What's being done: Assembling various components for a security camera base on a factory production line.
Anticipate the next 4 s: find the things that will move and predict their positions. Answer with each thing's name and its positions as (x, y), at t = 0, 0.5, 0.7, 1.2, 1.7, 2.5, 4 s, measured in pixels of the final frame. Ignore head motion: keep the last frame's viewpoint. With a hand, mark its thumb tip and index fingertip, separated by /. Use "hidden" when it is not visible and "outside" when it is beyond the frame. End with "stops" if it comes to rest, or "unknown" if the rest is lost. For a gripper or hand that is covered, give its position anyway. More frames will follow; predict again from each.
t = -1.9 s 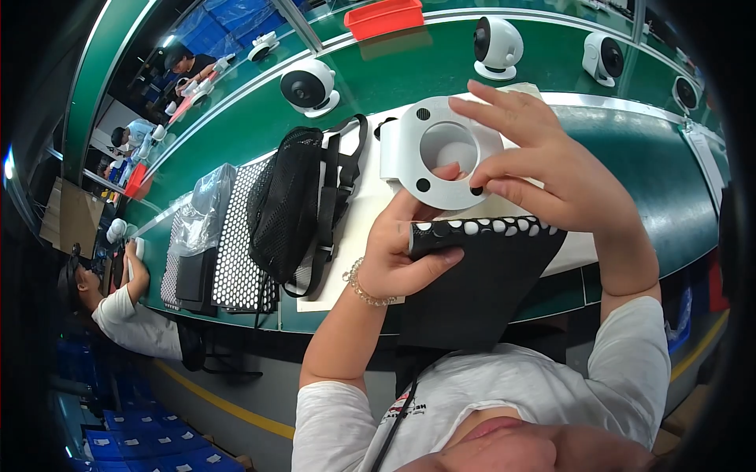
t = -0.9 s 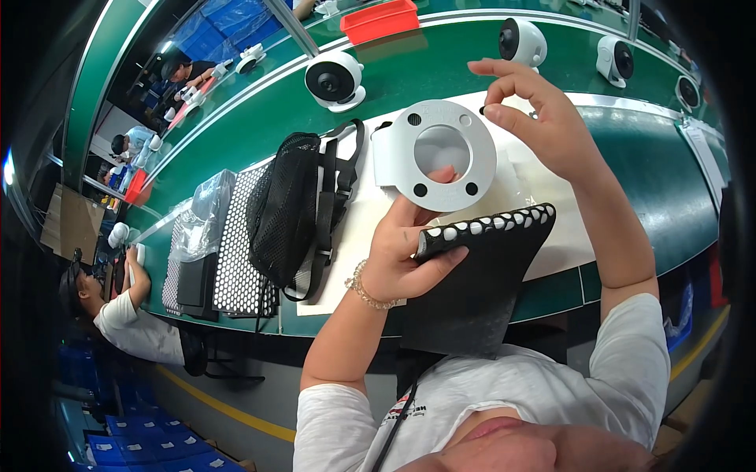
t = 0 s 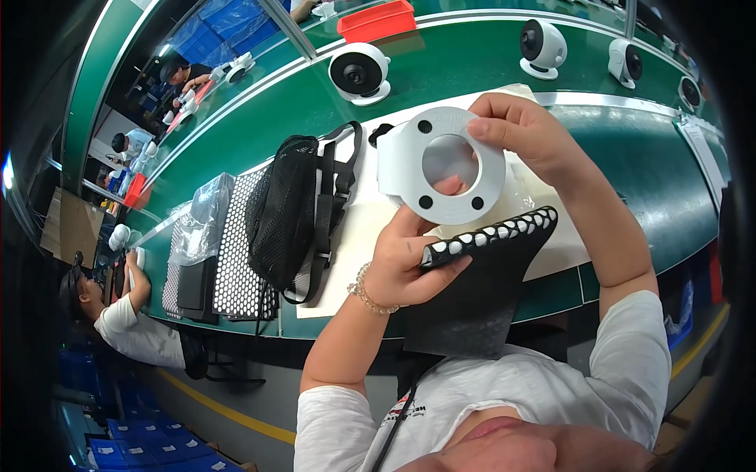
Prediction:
black sheet of adhesive pads: (472, 286) (464, 283) (459, 275) (467, 261) (464, 263) (458, 279) (449, 277)
white round camera with ring base: (442, 165) (486, 34) (474, 35) (597, 53) stops
white round camera with ring base: (542, 47) (542, 47) (542, 47) (568, 46) (567, 70) (382, 191) (382, 65)
left hand: (463, 255)/(474, 235) (456, 258)/(465, 247) (445, 254)/(456, 242) (448, 244)/(457, 214) (442, 226)/(447, 215) (417, 249)/(422, 166) (465, 235)/(465, 222)
right hand: (472, 122)/(465, 128) (483, 70)/(487, 69) (480, 84)/(484, 82) (548, 76)/(561, 68) (571, 55)/(579, 56) (479, 130)/(463, 134) (410, 102)/(410, 95)

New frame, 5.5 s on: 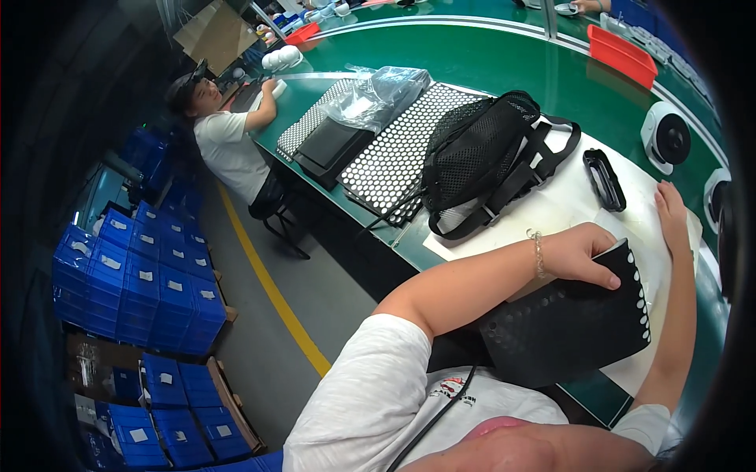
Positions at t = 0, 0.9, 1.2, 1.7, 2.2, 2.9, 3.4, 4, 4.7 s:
black sheet of adhesive pads: (567, 319) (584, 323) (584, 322) (585, 322) (586, 321) (577, 319) stops
right hand: (661, 195)/(662, 187) (698, 208)/(698, 207) (701, 214)/(701, 214) (690, 210)/(693, 212) (683, 206)/(687, 199) (673, 199)/(671, 195) (667, 197)/(669, 188) (698, 207)/(700, 203) (704, 208)/(705, 204)

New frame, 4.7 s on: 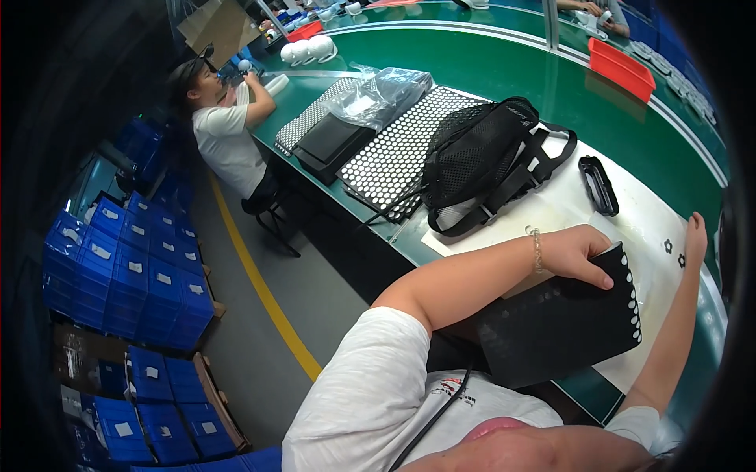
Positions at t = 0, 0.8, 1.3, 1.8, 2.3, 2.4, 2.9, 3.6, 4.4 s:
left hand: (604, 288)/(609, 277) (606, 288)/(607, 277) (608, 291)/(607, 276) (600, 282)/(603, 273) (596, 283)/(604, 275) (597, 282)/(603, 274) (593, 279)/(600, 270) stops
right hand: (694, 218)/(695, 214) (698, 225)/(697, 211) (704, 235)/(705, 218) (698, 222)/(699, 212) (704, 226)/(702, 215) (703, 224)/(700, 214) (698, 229)/(696, 213) (694, 230)/(699, 213) (691, 227)/(695, 213)

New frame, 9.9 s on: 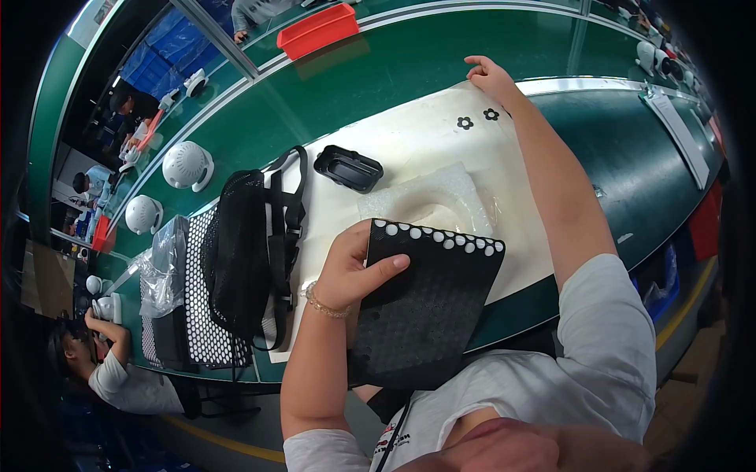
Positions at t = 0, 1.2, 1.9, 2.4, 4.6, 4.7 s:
right hand: (472, 77)/(466, 63) (473, 80)/(463, 68) (478, 76)/(472, 61) (476, 78)/(468, 64) (458, 68)/(462, 64) (458, 68)/(461, 64)

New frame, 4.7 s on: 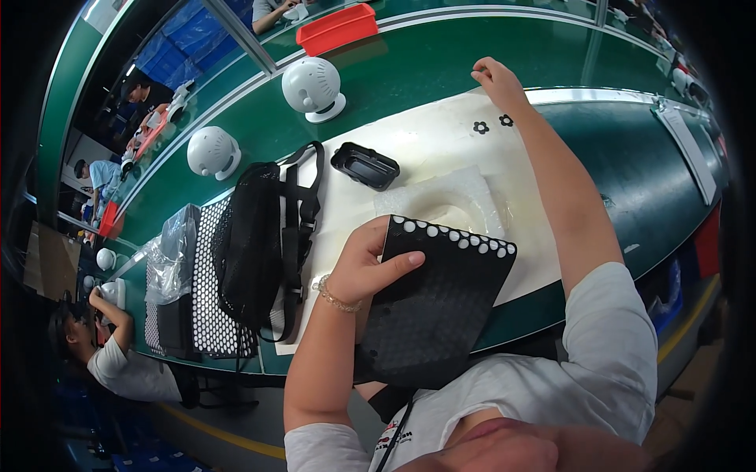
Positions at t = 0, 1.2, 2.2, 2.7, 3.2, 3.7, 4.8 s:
black sheet of adhesive pads: (436, 302) (433, 304) (434, 303) (434, 302) (431, 297) (430, 298) (454, 309)
white round camera with ring base: (313, 88) (313, 88) (313, 88) (313, 88) (419, 51) (439, 48) (440, 222)
right hand: (475, 73)/(479, 69) (470, 78)/(473, 71) (472, 79)/(470, 68) (452, 86)/(451, 79) (414, 94)/(418, 76) (440, 74)/(445, 61) (493, 288)/(467, 215)

